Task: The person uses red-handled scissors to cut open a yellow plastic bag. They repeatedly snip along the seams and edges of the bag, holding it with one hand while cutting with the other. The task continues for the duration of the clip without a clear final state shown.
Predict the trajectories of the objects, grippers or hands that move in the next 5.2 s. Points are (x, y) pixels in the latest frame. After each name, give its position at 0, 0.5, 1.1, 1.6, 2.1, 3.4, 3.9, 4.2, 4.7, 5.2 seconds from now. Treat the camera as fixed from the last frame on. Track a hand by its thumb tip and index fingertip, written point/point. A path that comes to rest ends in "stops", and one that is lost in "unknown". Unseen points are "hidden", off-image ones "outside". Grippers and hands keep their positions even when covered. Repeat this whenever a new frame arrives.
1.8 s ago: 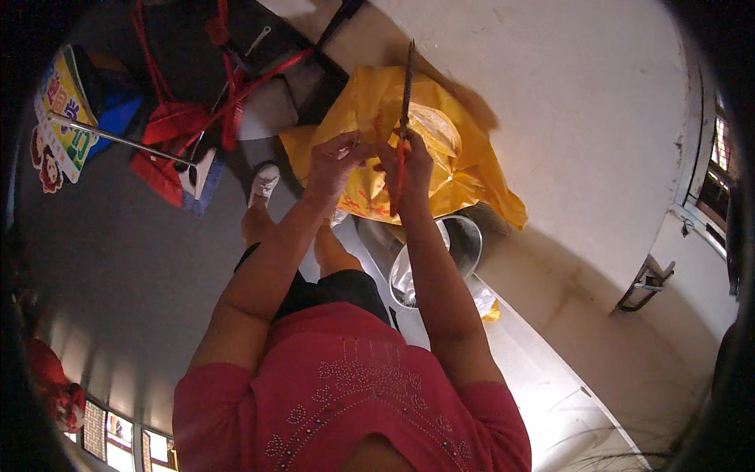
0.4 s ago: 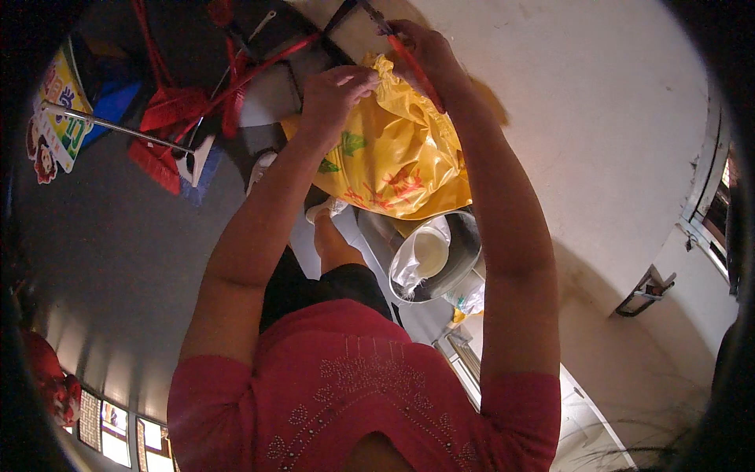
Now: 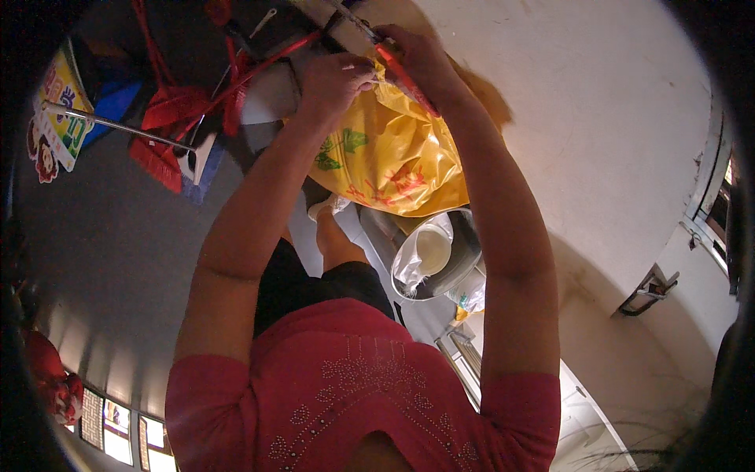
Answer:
scissors with red and yellow handles: (377, 44) (403, 31) (384, 38) (387, 35) (434, 151) (377, 148) (375, 145) (356, 150) (381, 145) (375, 159)
large yellow plastic bag: (395, 144) (394, 143) (394, 141) (391, 140) (411, 131) (441, 141) (440, 141) (443, 141) (453, 145) (455, 144)
left hand: (377, 66)/(377, 67) (355, 93)/(359, 93) (365, 83)/(369, 81) (372, 63)/(370, 51) (358, 56)/(360, 66) (372, 52)/(368, 59) (370, 55)/(370, 59) (390, 60)/(394, 65) (410, 64)/(412, 66) (413, 78)/(419, 78)
right hand: (375, 55)/(374, 37) (394, 58)/(393, 25) (383, 61)/(380, 29) (389, 57)/(379, 27) (409, 163)/(437, 144) (371, 170)/(397, 155) (362, 161)/(391, 146) (331, 162)/(344, 139) (357, 156)/(394, 147) (348, 166)/(367, 149)

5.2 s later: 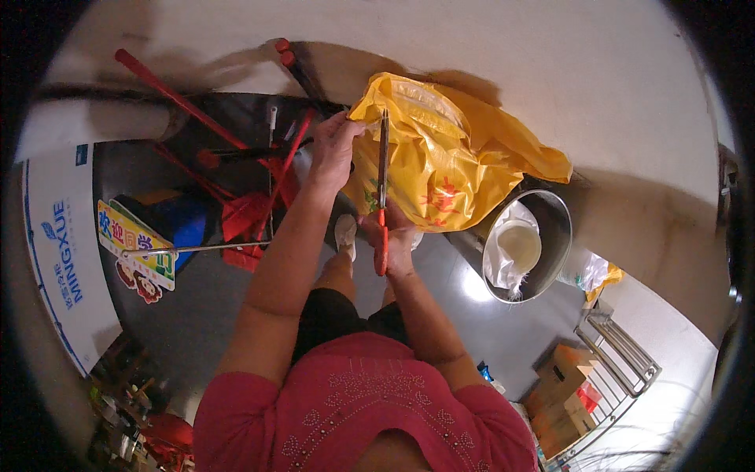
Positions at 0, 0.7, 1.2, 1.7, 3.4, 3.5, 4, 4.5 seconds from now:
scissors with red and yellow handles: (382, 201) (391, 197) (409, 223) (600, 287) (408, 165) (396, 146) (403, 164) (386, 244)
large yellow plastic bag: (436, 151) (443, 153) (436, 157) (433, 142) (435, 159) (432, 160) (418, 160) (408, 163)
left hand: (360, 124)/(368, 119) (372, 130)/(378, 119) (385, 152)/(390, 141) (354, 100)/(363, 94) (345, 192)/(350, 184) (349, 199)/(352, 192) (349, 196)/(356, 191) (345, 182)/(345, 174)
right hand: (359, 219)/(375, 195) (371, 216)/(379, 198) (395, 242)/(397, 227) (576, 295)/(573, 288) (381, 181)/(397, 165) (375, 161)/(393, 144) (380, 178)/(393, 160) (387, 251)/(377, 253)

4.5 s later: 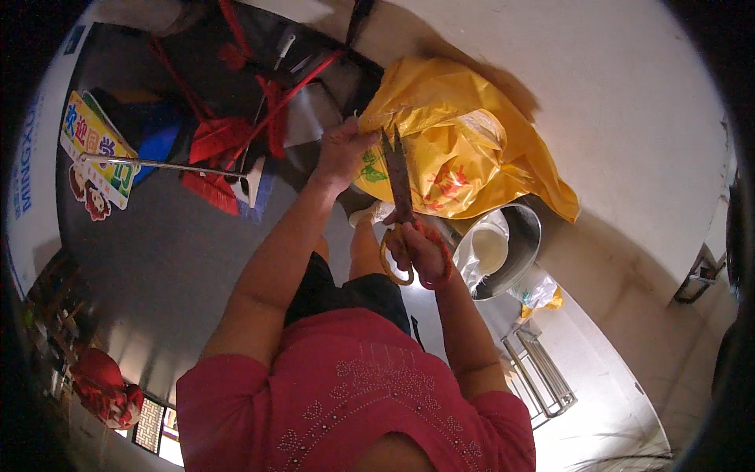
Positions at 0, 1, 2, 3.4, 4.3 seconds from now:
scissors with red and yellow handles: (405, 215) (405, 207) (411, 194) (408, 204) (406, 202)
large yellow plastic bag: (448, 142) (451, 143) (460, 143) (467, 146) (470, 145)
left hand: (376, 136)/(380, 128) (371, 138)/(377, 125) (394, 129)/(400, 115) (394, 133)/(401, 115) (391, 117)/(401, 112)
right hand: (406, 223)/(390, 221) (423, 209)/(392, 218) (397, 204)/(397, 192) (415, 212)/(388, 212) (410, 215)/(386, 210)

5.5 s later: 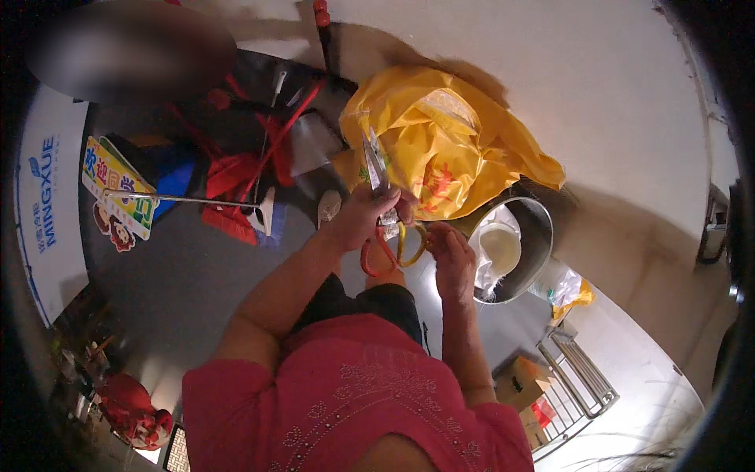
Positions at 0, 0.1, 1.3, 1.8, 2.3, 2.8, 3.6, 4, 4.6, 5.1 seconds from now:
scissors with red and yellow handles: (383, 203) (386, 201) (385, 206) (381, 198) (381, 193) (428, 139) (511, 252) (541, 218) (475, 109) (447, 85)
large yellow plastic bag: (434, 144) (434, 144) (431, 138) (431, 138) (434, 137) (449, 139) (449, 139) (451, 144) (448, 146) (428, 146)
left hand: (392, 183)/(409, 199) (393, 185)/(410, 204) (353, 138)/(359, 128) (351, 140)/(359, 131) (358, 130)/(362, 130) (366, 157)/(366, 152) (423, 161)/(419, 160) (426, 123)/(419, 128) (428, 162)/(425, 149) (360, 196)/(350, 183)
right hand: (449, 241)/(444, 230) (440, 237)/(430, 229) (385, 240)/(365, 218) (384, 223)/(362, 215) (367, 205)/(370, 208) (415, 151)/(409, 156) (507, 269)/(515, 254) (536, 236)/(541, 217) (486, 124)/(484, 106) (454, 94)/(445, 80)

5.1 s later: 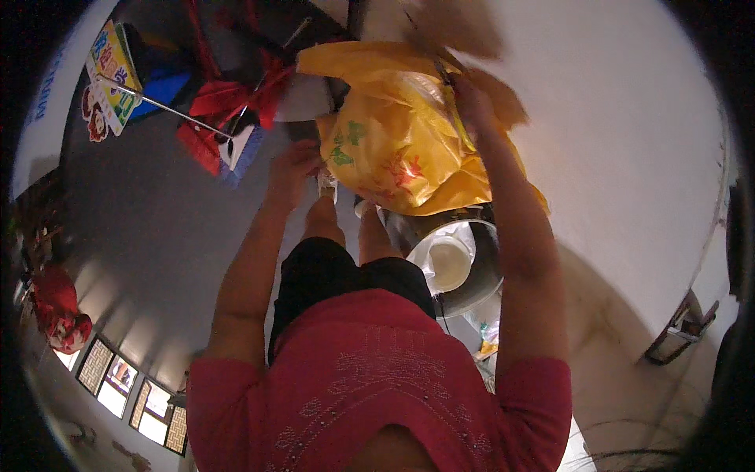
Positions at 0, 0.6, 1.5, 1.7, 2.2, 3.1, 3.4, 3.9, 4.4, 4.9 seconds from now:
scissors with red and yellow handles: (446, 80) (456, 85) (454, 78) (456, 72) (454, 73) (478, 164) (478, 169) (499, 171) (496, 156) (504, 140)
large yellow plastic bag: (401, 132) (384, 130) (405, 127) (411, 125) (417, 125) (420, 134) (430, 130) (444, 130) (440, 129) (440, 126)
left hand: (314, 158)/(310, 143) (208, 167)/(208, 168) (429, 103)/(421, 106) (437, 93)/(428, 90) (430, 95)/(420, 91) (408, 108)/(403, 101) (432, 88)/(435, 81) (453, 80)/(447, 77) (456, 80)/(450, 74) (462, 75)/(459, 71)
right hand: (449, 91)/(446, 75) (466, 102)/(459, 83) (457, 96)/(456, 77) (457, 91)/(456, 63) (456, 83)/(451, 61) (475, 181)/(481, 170) (476, 188)/(486, 175) (494, 187)/(508, 181) (495, 175)/(507, 168) (503, 157)/(512, 154)

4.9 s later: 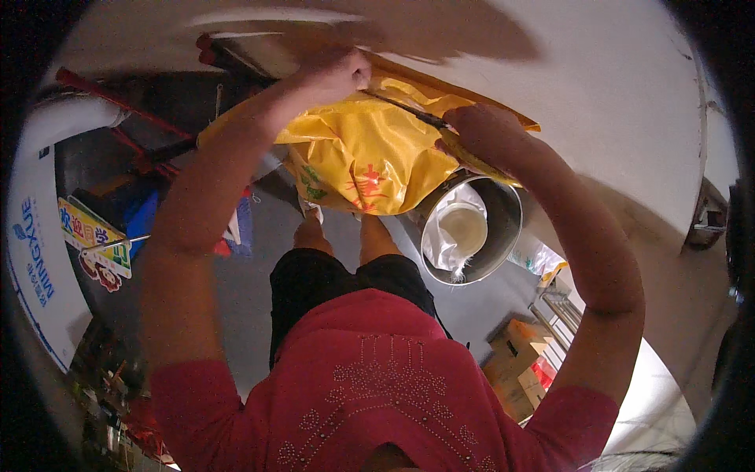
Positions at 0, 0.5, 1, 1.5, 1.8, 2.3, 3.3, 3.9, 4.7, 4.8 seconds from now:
scissors with red and yellow handles: (436, 123) (436, 122) (431, 138) (445, 133) (440, 134) (431, 134) (439, 164) (443, 169) (420, 204) (419, 203)
large yellow plastic bag: (368, 144) (366, 136) (356, 142) (358, 149) (358, 151) (355, 150) (362, 151) (353, 151) stops
left hand: (364, 80)/(359, 76) (356, 105)/(350, 100) (360, 131)/(353, 123) (360, 133)/(360, 129) (361, 130)/(355, 121) (362, 129)/(359, 124) (356, 146)/(352, 139) (366, 155)/(361, 140) (403, 231)/(408, 261) (399, 229)/(405, 260)
right hand: (442, 143)/(452, 130) (444, 142)/(454, 135) (442, 158)/(448, 144) (466, 155)/(457, 141) (458, 161)/(459, 160) (451, 142)/(449, 133) (461, 181)/(451, 168) (454, 199)/(451, 163) (431, 199)/(419, 178) (428, 199)/(418, 179)

